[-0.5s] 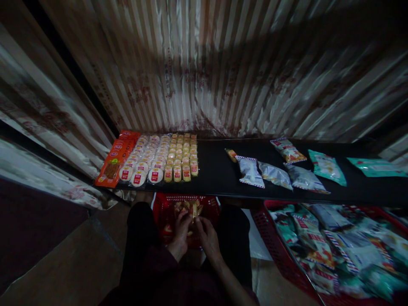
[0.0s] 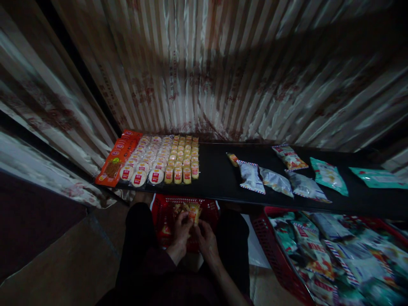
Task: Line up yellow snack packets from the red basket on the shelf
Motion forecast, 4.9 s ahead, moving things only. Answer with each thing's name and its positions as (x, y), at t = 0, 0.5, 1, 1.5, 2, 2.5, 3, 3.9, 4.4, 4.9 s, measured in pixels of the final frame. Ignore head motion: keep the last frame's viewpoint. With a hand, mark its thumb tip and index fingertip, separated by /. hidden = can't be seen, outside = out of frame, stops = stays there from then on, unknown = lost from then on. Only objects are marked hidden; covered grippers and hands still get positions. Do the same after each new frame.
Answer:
yellow snack packet with red label: (194, 215) (196, 211) (197, 204) (199, 192) (199, 182) (198, 178) (197, 176) (196, 175) (196, 176) (196, 171)
left hand: (194, 219)/(190, 214) (195, 216)/(192, 211) (193, 210)/(194, 203) (193, 202)/(196, 195) (193, 195)/(195, 184) (193, 190)/(196, 182) (192, 189)/(196, 180) (192, 190)/(198, 181) (193, 191)/(199, 181) (194, 186)/(199, 174)
right hand: (196, 224)/(195, 221) (200, 220)/(198, 212) (201, 211)/(199, 205) (202, 198)/(202, 193) (202, 188)/(201, 184) (202, 183)/(201, 180) (201, 181)/(200, 177) (200, 179)/(198, 177) (201, 179)/(200, 176) (207, 170)/(205, 167)

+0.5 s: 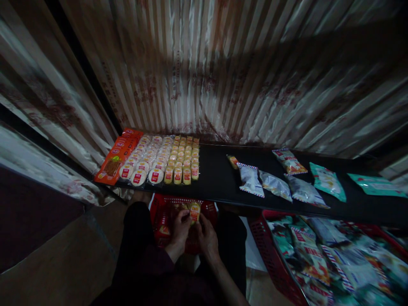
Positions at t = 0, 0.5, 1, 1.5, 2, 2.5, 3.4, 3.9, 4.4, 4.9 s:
yellow snack packet with red label: (194, 212) (196, 205) (198, 193) (199, 184) (197, 179) (197, 177) (196, 176) (196, 177) (196, 172) hidden
left hand: (194, 217)/(190, 213) (192, 211)/(193, 205) (192, 204)/(195, 196) (192, 196)/(195, 186) (192, 192)/(195, 183) (191, 190)/(196, 182) (192, 191)/(198, 182) (192, 192)/(199, 182) (193, 187)/(198, 176) (193, 184)/(196, 174)
right hand: (198, 222)/(197, 213) (199, 213)/(198, 206) (201, 200)/(201, 195) (202, 190)/(201, 185) (201, 184)/(200, 181) (201, 182)/(200, 178) (200, 181)/(198, 178) (200, 180)/(200, 177) (207, 172)/(205, 168) (201, 171)/(201, 167)

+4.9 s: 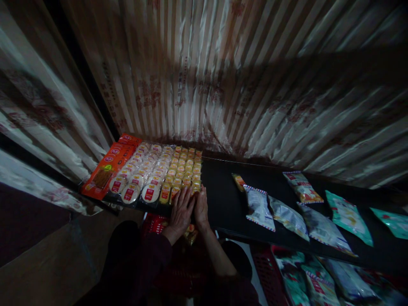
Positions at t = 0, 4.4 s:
left hand: (192, 206)/(196, 194) (171, 246)/(172, 240)
right hand: (202, 193)/(202, 185) (172, 250)/(172, 249)

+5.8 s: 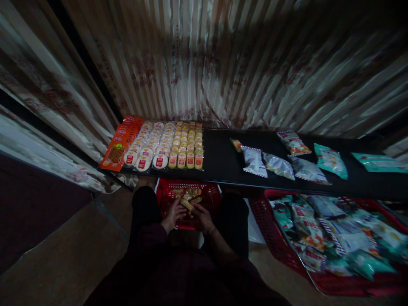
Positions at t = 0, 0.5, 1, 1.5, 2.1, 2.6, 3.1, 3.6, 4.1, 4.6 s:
yellow snack packet with orange-red label: (187, 204) (190, 206) (191, 204) (192, 204) (190, 203) (188, 206) (185, 204) (187, 203) (193, 203) (195, 204)
left hand: (179, 198)/(183, 201) (185, 207)/(185, 202) (189, 209)/(188, 203) (192, 210)/(190, 204) (188, 208)/(189, 206) (185, 208)/(189, 207) (182, 208)/(186, 207) (188, 209)/(185, 204) (192, 214)/(190, 205) (190, 213)/(192, 205)

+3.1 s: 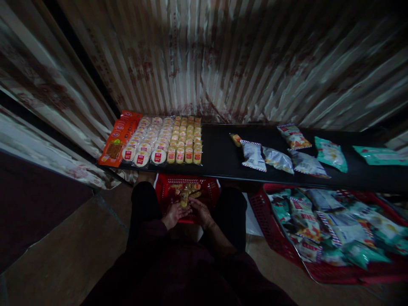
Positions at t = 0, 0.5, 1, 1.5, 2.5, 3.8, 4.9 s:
yellow snack packet with orange-red label: (184, 199) (186, 197) (192, 198) (194, 199) (192, 200) (191, 199) (202, 192)
left hand: (181, 203)/(185, 201) (187, 203)/(184, 199) (191, 208)/(189, 199) (189, 207)/(191, 200) (187, 208)/(189, 200) (187, 198)/(186, 193) (196, 194)/(198, 187)
right hand: (191, 203)/(189, 199) (189, 203)/(189, 199) (190, 202)/(189, 201) (194, 201)/(192, 199) (191, 204)/(198, 194) (198, 201)/(197, 200) (204, 197)/(205, 196)

